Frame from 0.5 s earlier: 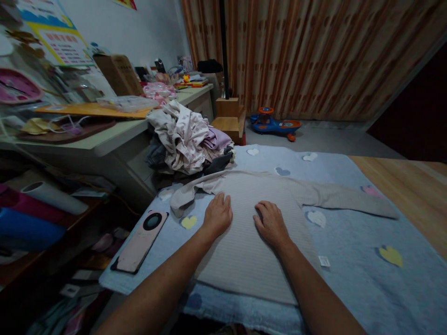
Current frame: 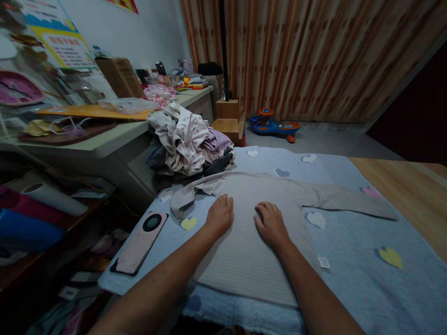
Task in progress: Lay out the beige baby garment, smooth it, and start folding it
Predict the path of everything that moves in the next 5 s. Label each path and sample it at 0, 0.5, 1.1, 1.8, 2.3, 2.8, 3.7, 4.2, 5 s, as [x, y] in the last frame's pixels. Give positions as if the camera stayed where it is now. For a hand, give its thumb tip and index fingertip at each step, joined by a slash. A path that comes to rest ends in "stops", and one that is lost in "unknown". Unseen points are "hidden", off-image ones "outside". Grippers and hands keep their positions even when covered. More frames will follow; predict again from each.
left hand: [230, 209]/[232, 203] [247, 202]/[247, 192] [244, 182]/[240, 178] [246, 187]/[242, 177] [244, 217]/[242, 200] [238, 217]/[235, 201] [254, 224]/[254, 210] [235, 221]/[233, 204] [235, 220]/[234, 204]
right hand: [257, 216]/[254, 209] [262, 213]/[259, 207] [266, 211]/[266, 202] [267, 211]/[267, 202] [267, 211]/[267, 202] [263, 210]/[269, 198] [268, 208]/[276, 200] [268, 209]/[276, 200] [249, 227]/[253, 210]

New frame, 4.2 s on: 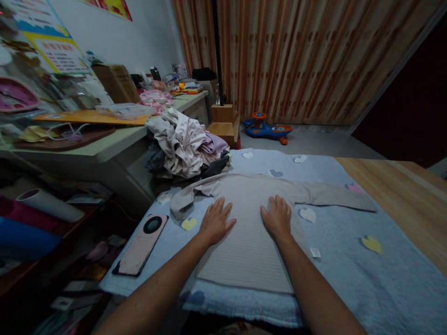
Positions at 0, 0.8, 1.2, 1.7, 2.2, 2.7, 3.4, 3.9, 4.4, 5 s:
left hand: [234, 220]/[231, 204] [233, 219]/[232, 204] [233, 219]/[231, 204] [233, 219]/[231, 204] [233, 219]/[231, 204] [233, 219]/[231, 205] [238, 236]/[239, 217] [237, 234]/[237, 216] [234, 235]/[234, 218] [230, 222]/[229, 219]
right hand: [264, 207]/[271, 199] [247, 225]/[250, 209] [272, 220]/[279, 208] [271, 217]/[277, 205] [258, 230]/[261, 213] [275, 231]/[278, 217] [276, 231]/[278, 217] [263, 241]/[261, 225] [274, 244]/[272, 229] [252, 212]/[253, 207]

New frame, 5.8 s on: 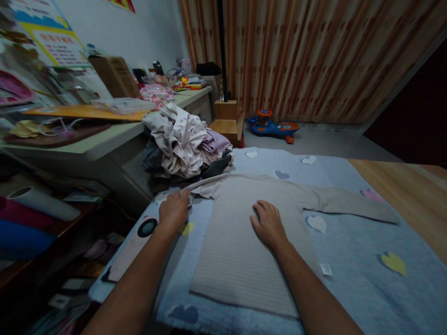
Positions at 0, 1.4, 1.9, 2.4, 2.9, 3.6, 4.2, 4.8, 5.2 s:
left hand: [183, 203]/[188, 194] [205, 194]/[205, 193] [212, 185]/[212, 185] [218, 191]/[225, 180] [233, 191]/[235, 184] [241, 193]/[236, 182] unknown
right hand: [253, 216]/[253, 207] [253, 215]/[253, 208] [254, 215]/[253, 208] [254, 215]/[253, 208] [255, 214]/[258, 202] [269, 194]/[275, 186] [289, 194]/[300, 187] [280, 194]/[287, 186] [278, 196]/[289, 186]

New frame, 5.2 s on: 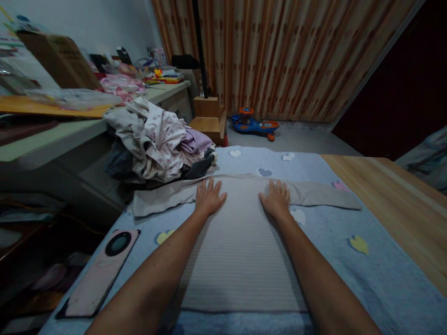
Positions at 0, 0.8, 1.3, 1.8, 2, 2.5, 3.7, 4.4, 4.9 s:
left hand: [226, 193]/[220, 182] [225, 193]/[220, 183] [223, 201]/[226, 198] [220, 228]/[221, 212] [220, 228]/[220, 212] [219, 228]/[220, 213] [226, 248]/[229, 228] [223, 250]/[227, 232] [223, 251]/[227, 233]
right hand: [262, 193]/[272, 182] [245, 210]/[249, 195] [252, 211]/[255, 200] [257, 209]/[256, 200] [259, 211]/[255, 202] [256, 229]/[255, 215] [272, 254]/[269, 238] [244, 259]/[238, 245] [247, 241]/[244, 236]

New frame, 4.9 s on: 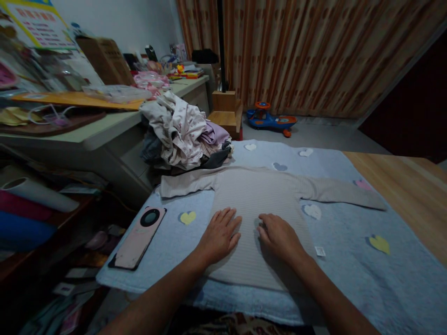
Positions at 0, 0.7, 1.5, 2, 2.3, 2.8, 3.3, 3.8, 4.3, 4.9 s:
left hand: [237, 235]/[241, 219] [221, 214]/[223, 203] [181, 185]/[172, 180] [186, 187]/[180, 182] [206, 196]/[204, 184] [208, 195]/[205, 183] [244, 192]/[243, 182] [241, 175]/[236, 167] [219, 191]/[223, 184] [194, 192]/[203, 178]
right hand: [261, 228]/[258, 223] [249, 209]/[249, 200] stops

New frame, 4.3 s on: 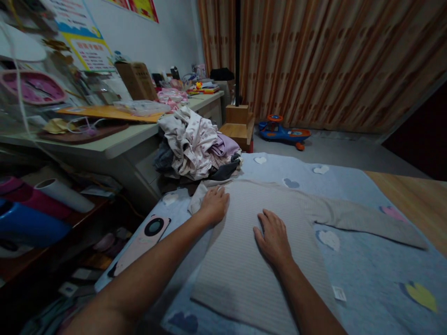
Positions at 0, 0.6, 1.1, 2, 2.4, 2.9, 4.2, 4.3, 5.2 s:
left hand: [225, 205]/[230, 198] [200, 204]/[210, 190] [187, 194]/[190, 191] [210, 194]/[204, 183] [196, 198]/[197, 196] [213, 194]/[219, 189] [248, 194]/[246, 186] [249, 193]/[245, 183] [255, 191]/[250, 181]
right hand: [258, 227]/[258, 216] [258, 227]/[258, 216] [257, 227]/[258, 216] [257, 227]/[259, 216] [258, 227]/[258, 216] [258, 227]/[258, 216] [258, 228]/[258, 216] [257, 228]/[258, 216] [265, 210]/[267, 198]

